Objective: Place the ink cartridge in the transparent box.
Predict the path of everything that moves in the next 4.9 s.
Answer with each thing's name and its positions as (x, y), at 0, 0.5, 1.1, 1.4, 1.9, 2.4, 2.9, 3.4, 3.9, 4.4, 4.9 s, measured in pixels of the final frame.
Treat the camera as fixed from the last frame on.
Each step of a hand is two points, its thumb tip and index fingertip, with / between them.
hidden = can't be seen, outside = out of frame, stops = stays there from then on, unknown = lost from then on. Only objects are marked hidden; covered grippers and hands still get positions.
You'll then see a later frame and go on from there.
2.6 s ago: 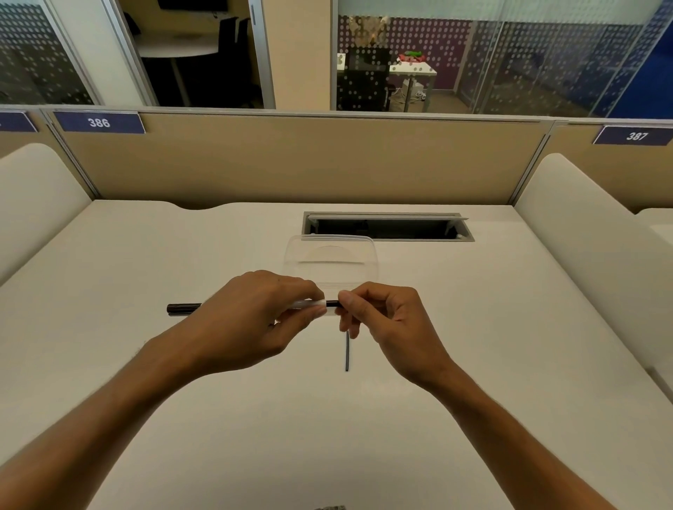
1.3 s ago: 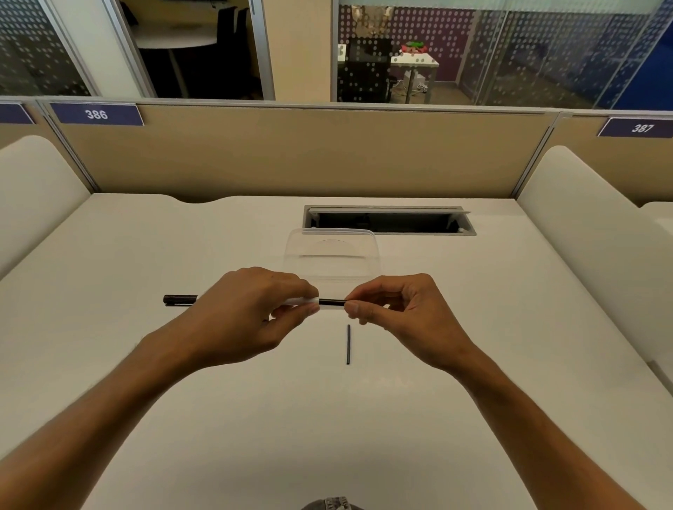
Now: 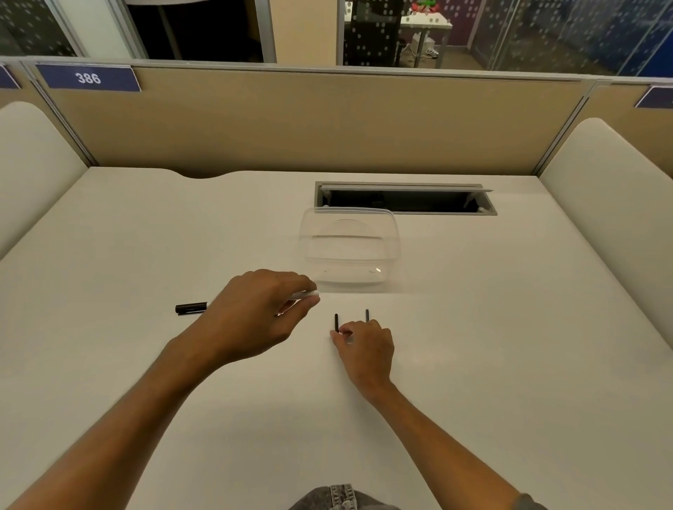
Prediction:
white whiteboard marker with black cap: (248, 302) (249, 302) (257, 316) (269, 320) (304, 305) (308, 311) (328, 318) (327, 307) (308, 319) (303, 315) (300, 298)
left hand: (316, 296)/(317, 294) (318, 297)/(319, 299) (321, 306)/(312, 319) (329, 315)/(325, 326) (300, 303)/(299, 312) (303, 306)/(305, 299) (272, 350)/(259, 321) (271, 359)/(256, 325) stops
right hand: (330, 334)/(340, 334) (330, 332)/(339, 335) (342, 298)/(334, 298) (334, 314)/(333, 308) (353, 308)/(355, 294) (316, 315)/(318, 313) (326, 318)/(323, 327) (319, 312)/(320, 317) (301, 328)/(304, 325) (299, 321)/(303, 316) (295, 303)/(300, 302)

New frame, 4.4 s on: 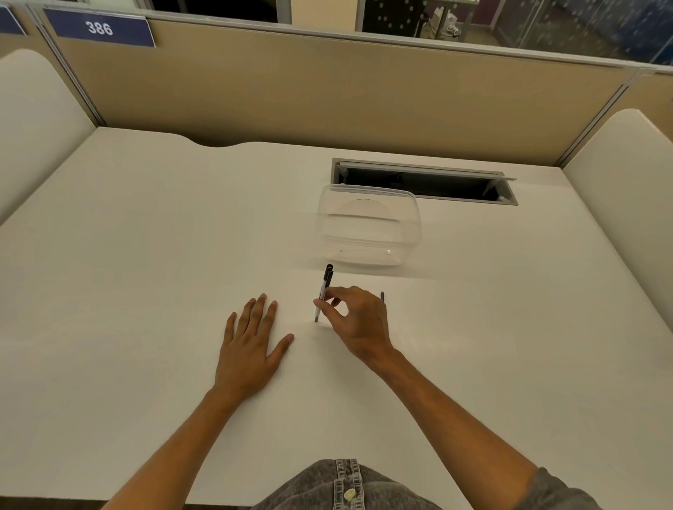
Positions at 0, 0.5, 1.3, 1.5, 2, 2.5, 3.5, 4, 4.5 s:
white whiteboard marker with black cap: (323, 293) (321, 276) (326, 247) (332, 243) (331, 314) (315, 323) (286, 318) (291, 310) (304, 297)
thin dark ink cartridge: hidden (314, 315) (316, 304) (319, 301) (320, 298) (320, 298) (312, 302) (321, 268) (359, 213)
left hand: (287, 336)/(270, 301) (287, 336)/(272, 300) (287, 336)/(271, 300) (287, 335)/(271, 300) (289, 318)/(279, 291) (298, 329)/(304, 320) (273, 321)/(277, 317) (277, 314)/(282, 310) (293, 300)/(297, 297)
right hand: (318, 299)/(322, 295) (316, 281)/(321, 280) (317, 258)/(322, 259) (326, 257)/(328, 257) (340, 317)/(340, 312) (314, 327)/(314, 309) (318, 296)/(316, 296) (329, 268)/(327, 266) (363, 208)/(363, 206)

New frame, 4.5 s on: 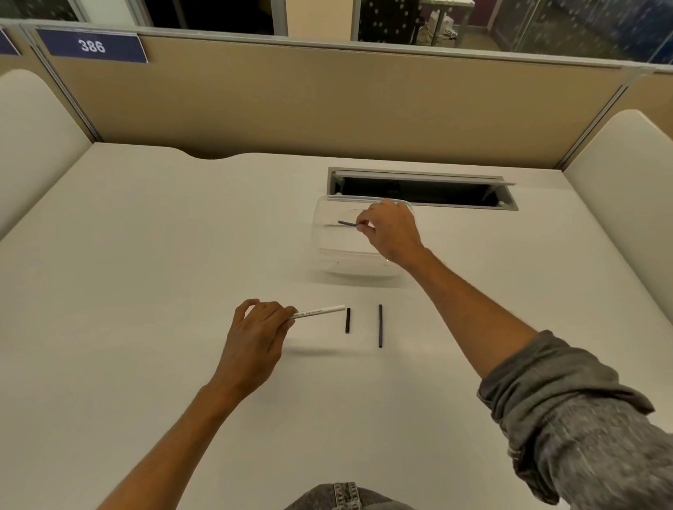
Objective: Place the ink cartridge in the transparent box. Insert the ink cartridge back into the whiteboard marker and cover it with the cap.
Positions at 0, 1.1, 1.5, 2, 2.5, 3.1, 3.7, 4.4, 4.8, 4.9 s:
white whiteboard marker with black cap: (299, 314) (308, 322) (307, 324) (311, 325) (319, 329) (329, 344) (334, 343) (336, 337) (329, 334) (325, 333)
thin dark ink cartridge: (354, 225) (354, 273) stops
thin dark ink cartridge: (381, 326) (389, 333) (390, 332) (409, 351) (452, 400) (479, 423) (473, 422) hidden hidden hidden
left hand: (287, 319)/(292, 314) (296, 326)/(301, 320) (296, 328)/(302, 322) (301, 332)/(306, 323) (308, 336)/(314, 327) (322, 352)/(328, 344) (329, 350)/(330, 351) (332, 344)/(332, 345) (324, 340)/(325, 343) (322, 338)/(323, 343)
right hand: (358, 220)/(358, 218) (378, 319)/(387, 322) (385, 321)/(388, 328) (395, 326)/(392, 327) (409, 336)/(406, 335) (425, 332)/(412, 321) (414, 319)/(420, 319) (395, 326)/(393, 318) (392, 327)/(387, 317) (390, 322)/(386, 315)

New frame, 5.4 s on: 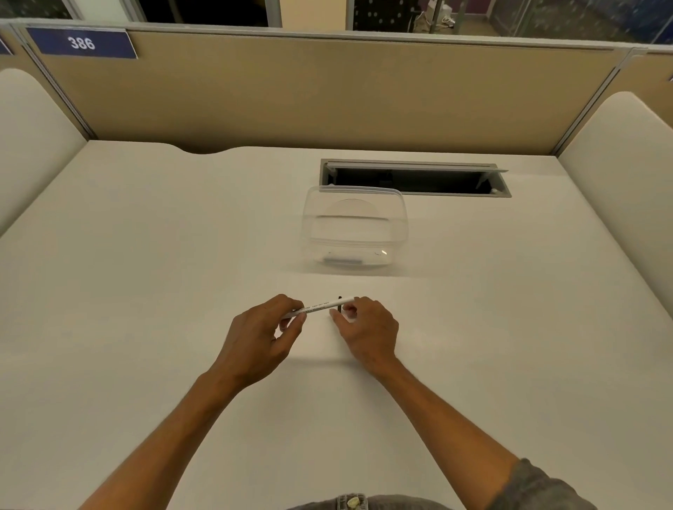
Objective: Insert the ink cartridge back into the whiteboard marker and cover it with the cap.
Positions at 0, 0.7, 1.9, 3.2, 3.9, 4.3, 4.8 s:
white whiteboard marker with black cap: (305, 310) (304, 307) (319, 310) (327, 318) stops
short black marker end plug: (340, 308) (350, 307) (386, 303) (383, 311) stops
left hand: (302, 316)/(302, 319) (300, 315)/(301, 315) (313, 317)/(314, 319) (332, 320)/(329, 322) (332, 321)/(325, 326) (335, 323)/(324, 332) (337, 321)/(329, 326)
right hand: (334, 309)/(344, 314) (351, 311)/(353, 315) (397, 304)/(394, 300) (386, 309)/(383, 306) (389, 303)/(386, 318) (389, 308)/(386, 316) (393, 302)/(390, 321)

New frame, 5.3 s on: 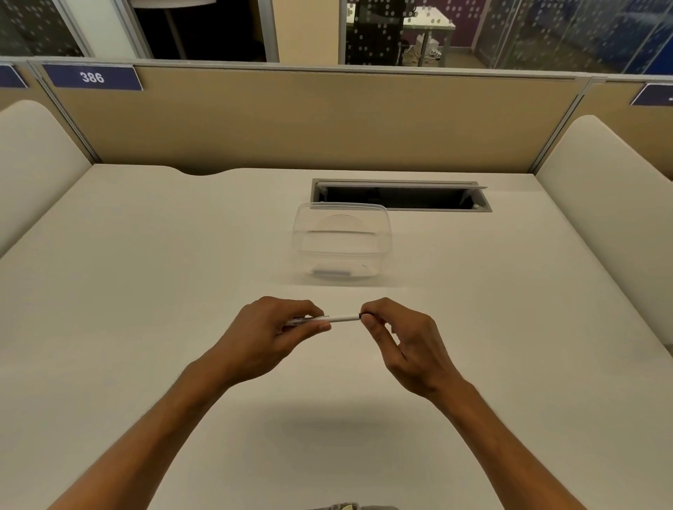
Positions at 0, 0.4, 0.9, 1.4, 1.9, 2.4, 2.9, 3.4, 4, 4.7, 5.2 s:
white whiteboard marker with black cap: (307, 320) (308, 317) (303, 317) (302, 315) (300, 314) (300, 313) (298, 310) (302, 316) (295, 302) stops
short black marker end plug: (362, 317) (365, 319) hidden hidden hidden hidden hidden hidden (356, 304) hidden hidden
left hand: (328, 323)/(322, 325) (330, 322)/(322, 323) (327, 320)/(311, 326) (330, 319)/(321, 321) (330, 318)/(319, 320) (330, 318)/(315, 321) (329, 316)/(311, 321) (326, 317)/(314, 324) (325, 308)/(304, 313) (327, 307)/(306, 314) (325, 303)/(301, 309)
right hand: (368, 314)/(362, 317) (367, 307)/(377, 340) (365, 310)/(359, 315) (365, 314)/(366, 331) (362, 310)/(361, 324) (365, 308)/(366, 327) (364, 302)/(366, 326) (362, 310)/(361, 315) (357, 286)/(367, 326) (363, 292)/(365, 314) (358, 290)/(361, 317)

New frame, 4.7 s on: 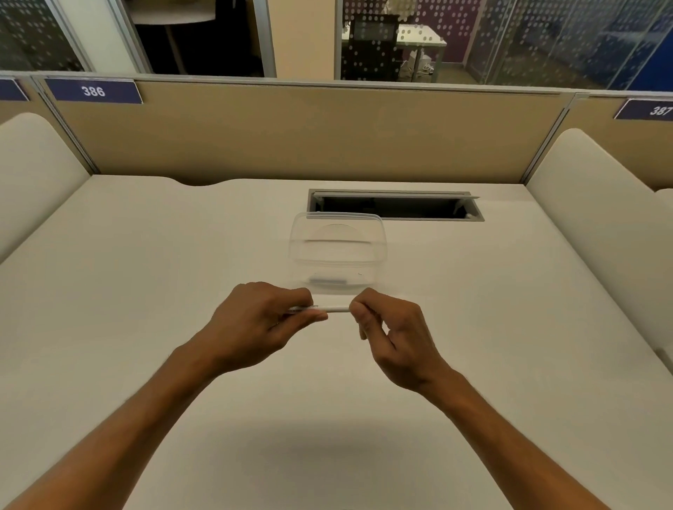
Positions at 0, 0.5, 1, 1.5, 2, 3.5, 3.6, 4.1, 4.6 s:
white whiteboard marker with black cap: (293, 309) (292, 306) (294, 303) (293, 296) (292, 299) (339, 333) (338, 335) (334, 338) (332, 337)
short black marker end plug: hidden hidden hidden hidden (352, 301) hidden hidden (339, 376) (336, 375)
left hand: (323, 313)/(302, 321) (321, 309)/(298, 316) (324, 306)/(306, 312) (324, 304)/(299, 307) (322, 309)/(305, 307) (304, 330)/(298, 298) (300, 337)/(289, 307) (291, 350)/(278, 317) (290, 350)/(277, 317)
right hand: (358, 299)/(361, 320) (354, 296)/(357, 323) (360, 294)/(363, 317) (362, 289)/(368, 323) (340, 303)/(346, 308) (337, 335)/(342, 338) (336, 336)/(341, 339) (331, 340)/(341, 352) (328, 328)/(338, 341)

